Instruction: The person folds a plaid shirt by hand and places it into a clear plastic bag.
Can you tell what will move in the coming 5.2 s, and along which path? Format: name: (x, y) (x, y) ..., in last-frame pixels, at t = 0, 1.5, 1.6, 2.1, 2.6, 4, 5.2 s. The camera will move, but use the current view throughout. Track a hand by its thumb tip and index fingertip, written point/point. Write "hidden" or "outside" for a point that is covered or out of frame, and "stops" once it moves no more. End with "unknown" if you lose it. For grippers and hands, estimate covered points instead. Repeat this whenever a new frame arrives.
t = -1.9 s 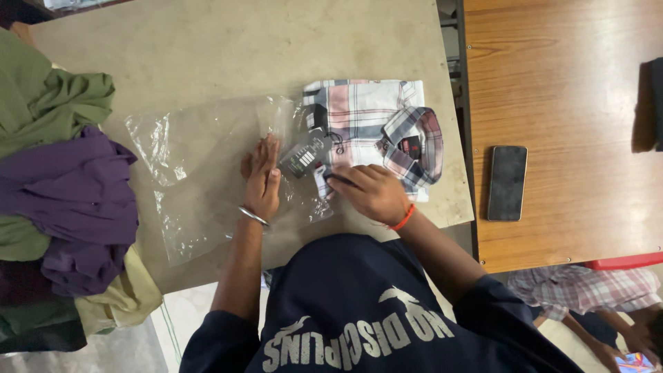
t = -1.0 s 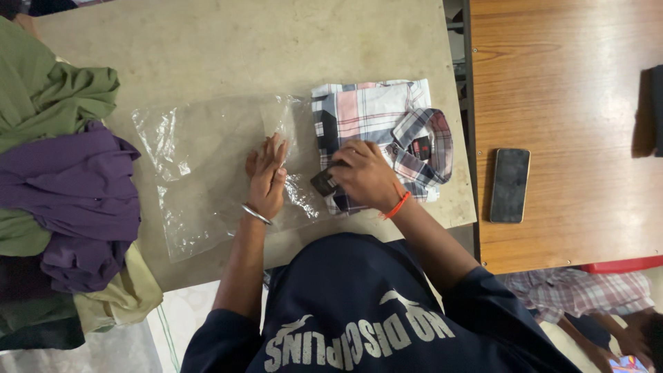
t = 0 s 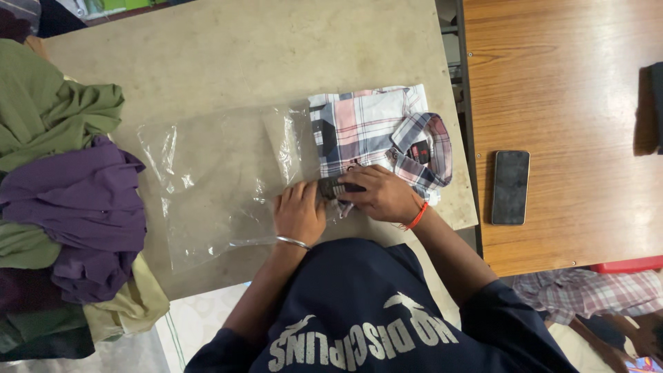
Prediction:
folded plaid shirt: (376, 148) (378, 158) (381, 157) (387, 156) (388, 154) (371, 154) (323, 185)
clear plastic bag: (234, 184) (244, 186) (245, 186) (247, 185) (252, 183) (255, 127) (305, 85)
left hand: (325, 203)/(315, 183) (338, 208)/(339, 190) (349, 210)/(349, 180) (356, 190)/(345, 170) (348, 181)/(344, 159) (336, 174)/(320, 152) (255, 187)/(243, 167)
right hand: (358, 205)/(343, 199) (354, 162)/(355, 101) (357, 179)/(346, 125) (405, 168)/(391, 130) (376, 149)/(382, 121) (356, 105)/(357, 95) (375, 163)/(385, 170)

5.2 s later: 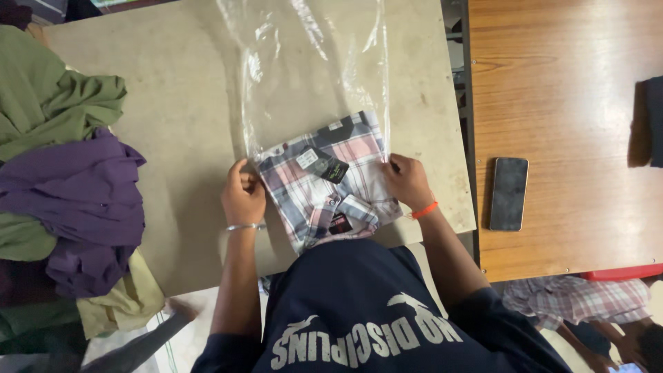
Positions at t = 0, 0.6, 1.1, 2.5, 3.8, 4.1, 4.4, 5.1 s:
folded plaid shirt: (327, 182) (326, 186) (323, 187) (311, 205) (322, 134) (300, 126) (314, 144) (319, 145)
clear plastic bag: (313, 81) (307, 99) (301, 115) (287, 174) (326, 133) (288, 108) (301, 123) (308, 127)
left hand: (258, 182)/(247, 162) (252, 174)/(243, 168) (254, 200)/(251, 196) (197, 248)/(191, 225) (301, 201)/(274, 170) (331, 217)/(326, 195) (306, 209)/(299, 187) (260, 154)/(244, 136)
right hand: (380, 162)/(390, 169) (380, 165)/(384, 168) (391, 175)/(392, 183) (416, 166)/(410, 180) (368, 204)/(374, 197) (375, 156)/(398, 120) (374, 171)/(379, 145) (367, 129)/(374, 109)

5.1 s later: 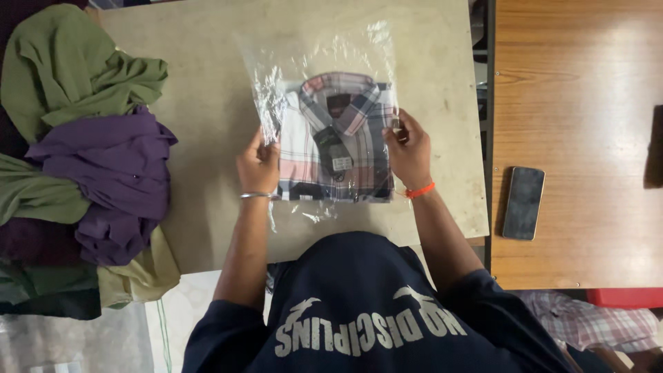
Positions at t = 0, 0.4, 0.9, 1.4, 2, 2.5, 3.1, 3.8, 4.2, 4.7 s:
folded plaid shirt: (336, 141) (341, 138) (339, 150) (334, 154) (335, 158) (337, 151) (317, 155) (299, 149) (302, 155) (297, 173)
clear plastic bag: (327, 122) (341, 130) (336, 107) (333, 121) (329, 118) (332, 114) (322, 121) (317, 131) (322, 137) (320, 152)
left hand: (277, 145)/(263, 126) (248, 161)/(242, 166) (262, 138)/(243, 119) (339, 170)/(319, 136) (337, 137)/(318, 101) (332, 134)/(312, 99) (311, 217)/(310, 234) (283, 197)/(277, 196) (272, 187)/(274, 187) (281, 205)/(273, 209)
right hand: (386, 130)/(394, 111) (445, 160)/(454, 140) (429, 132)/(455, 102) (345, 170)/(351, 139) (347, 135)/(356, 101) (357, 143)/(370, 105) (381, 190)/(402, 153) (370, 208)/(363, 196) (390, 180)/(392, 182) (416, 173)/(412, 174)

